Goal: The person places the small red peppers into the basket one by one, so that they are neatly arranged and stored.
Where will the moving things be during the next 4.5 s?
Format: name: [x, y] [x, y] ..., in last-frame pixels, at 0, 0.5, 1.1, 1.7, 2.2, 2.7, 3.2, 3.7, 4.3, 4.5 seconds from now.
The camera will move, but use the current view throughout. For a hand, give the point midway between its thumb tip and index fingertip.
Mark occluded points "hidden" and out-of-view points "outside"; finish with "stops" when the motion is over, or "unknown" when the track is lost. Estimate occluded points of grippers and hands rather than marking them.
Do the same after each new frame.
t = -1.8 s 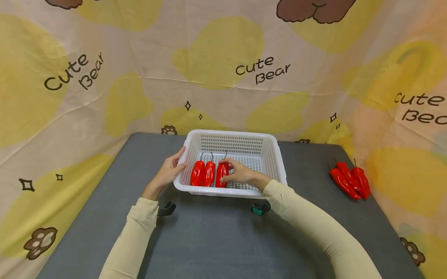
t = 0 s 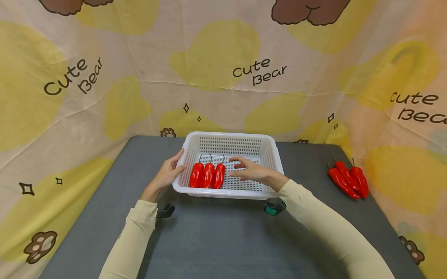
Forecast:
right hand: [227, 167] [240, 163] [260, 159] [283, 159] [302, 161] [320, 162] [338, 165] [341, 170] [342, 173] [338, 177]

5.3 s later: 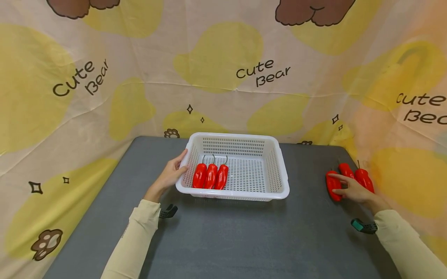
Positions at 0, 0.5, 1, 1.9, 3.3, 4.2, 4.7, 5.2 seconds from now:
small red pepper: [334, 186] [333, 184] [324, 178] [301, 168] [261, 162] [244, 168] [235, 170] [235, 175]
right hand: [329, 184] [328, 181] [321, 174] [298, 163] [257, 160] [239, 166] [229, 169] [227, 175]

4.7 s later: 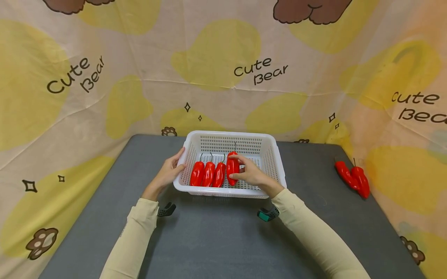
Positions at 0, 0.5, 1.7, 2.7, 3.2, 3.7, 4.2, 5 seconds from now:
right hand: [227, 167] [225, 173] [223, 178] [230, 166] [237, 160] [248, 158] [262, 155] [290, 154]

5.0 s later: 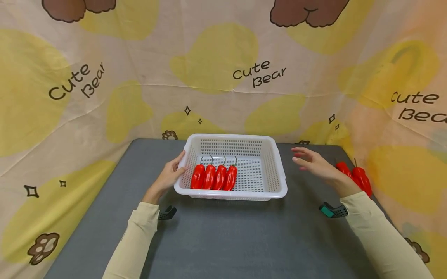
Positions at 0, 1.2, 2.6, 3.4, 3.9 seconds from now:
small red pepper: [346, 171] [346, 171] [344, 175] [334, 177] [332, 177]
right hand: [290, 155] [327, 161] [343, 167] [336, 176] [332, 175]

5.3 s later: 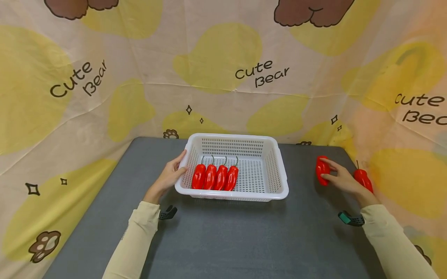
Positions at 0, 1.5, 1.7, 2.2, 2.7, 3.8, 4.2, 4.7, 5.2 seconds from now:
small red pepper: [323, 170] [299, 162] [295, 163] [286, 162] [272, 163] [249, 168] [247, 171] [246, 175] [245, 177]
right hand: [319, 167] [295, 160] [292, 161] [282, 160] [269, 161] [244, 166] [241, 168] [239, 172] [238, 176]

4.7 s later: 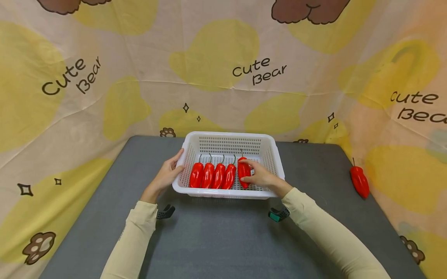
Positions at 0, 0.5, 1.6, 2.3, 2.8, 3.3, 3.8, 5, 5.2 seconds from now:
right hand: [237, 170] [235, 175] [234, 176] [237, 174] [237, 175] [241, 170] [251, 162] [290, 158] [298, 157]

